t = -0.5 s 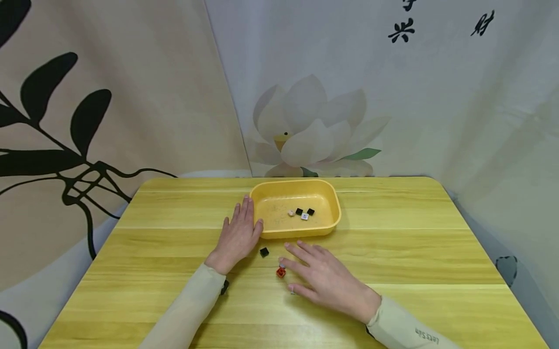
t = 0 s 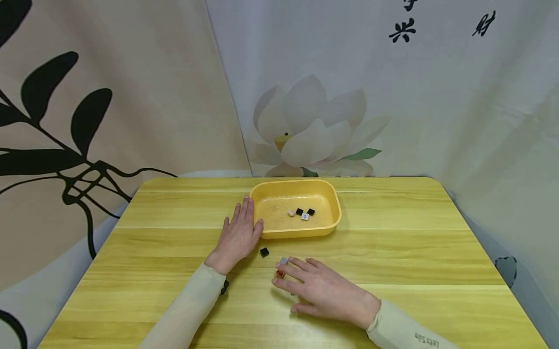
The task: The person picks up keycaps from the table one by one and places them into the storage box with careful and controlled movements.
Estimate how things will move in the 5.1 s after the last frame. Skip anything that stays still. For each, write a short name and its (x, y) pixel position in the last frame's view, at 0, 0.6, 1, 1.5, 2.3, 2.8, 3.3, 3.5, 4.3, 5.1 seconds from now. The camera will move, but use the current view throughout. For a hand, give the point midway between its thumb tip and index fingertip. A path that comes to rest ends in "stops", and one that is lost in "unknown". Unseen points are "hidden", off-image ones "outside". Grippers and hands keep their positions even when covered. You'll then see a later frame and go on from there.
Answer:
white keycap: hidden (296, 288) hidden hidden (301, 224) (299, 209) (299, 208) (299, 210) (292, 225) (292, 225)
right hand: (277, 295) (286, 303) (291, 297) (290, 281) (292, 224) (291, 208) (291, 207) (292, 211) (285, 213) (269, 263)

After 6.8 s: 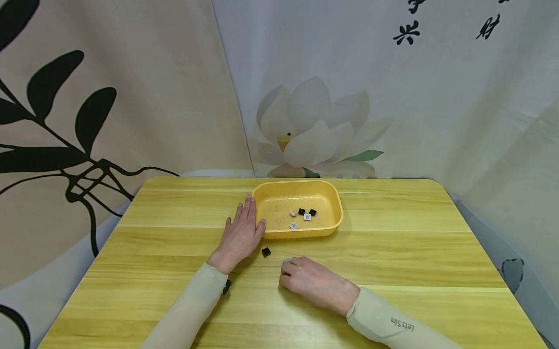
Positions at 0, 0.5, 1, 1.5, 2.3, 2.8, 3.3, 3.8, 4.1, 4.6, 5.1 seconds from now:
right hand: (282, 282) (284, 272) (299, 247) (310, 227) (298, 208) (293, 213) (293, 206) (321, 195) (330, 197) (329, 200) unknown

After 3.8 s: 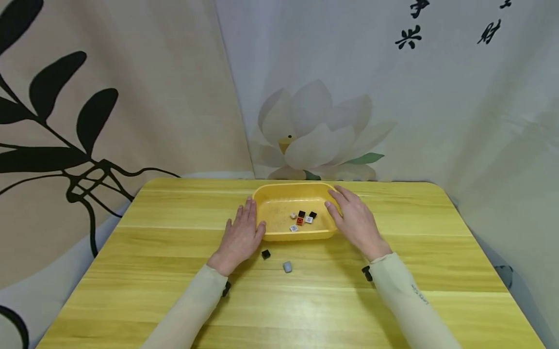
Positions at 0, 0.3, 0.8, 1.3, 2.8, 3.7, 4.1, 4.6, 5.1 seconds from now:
left hand: (254, 211) (254, 210) (255, 209) (282, 224) (290, 278) (288, 270) (284, 231) (284, 214) (285, 217)

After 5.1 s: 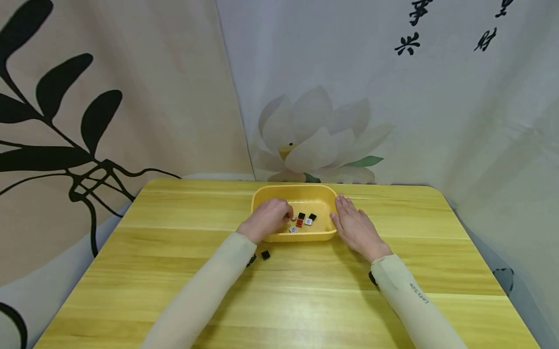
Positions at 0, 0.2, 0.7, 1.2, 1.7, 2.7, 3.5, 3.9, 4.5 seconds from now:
left hand: (285, 218) (286, 219) (283, 208) (253, 206) (242, 220) (238, 245) (235, 239) (239, 225) (262, 212)

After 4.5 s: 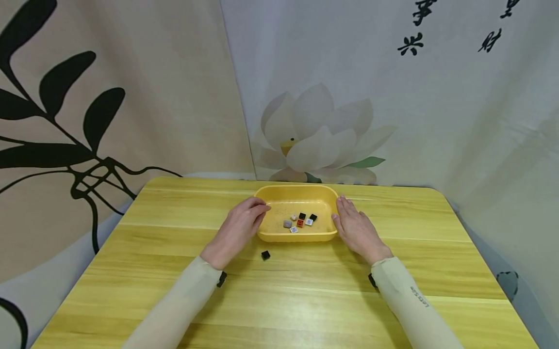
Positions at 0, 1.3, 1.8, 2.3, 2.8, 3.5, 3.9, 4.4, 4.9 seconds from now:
left hand: (263, 212) (278, 212) (278, 214) (280, 209) (264, 200) (244, 220) (241, 233) (236, 243) (231, 249)

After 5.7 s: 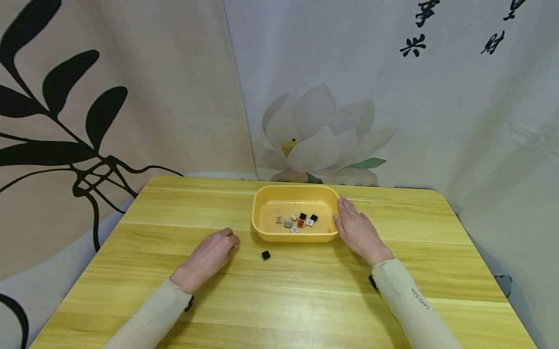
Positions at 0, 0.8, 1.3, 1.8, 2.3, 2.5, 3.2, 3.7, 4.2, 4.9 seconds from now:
left hand: (231, 246) (263, 220) (275, 213) (284, 208) (286, 208) (286, 209) (285, 210) (281, 222) (282, 258) (278, 279)

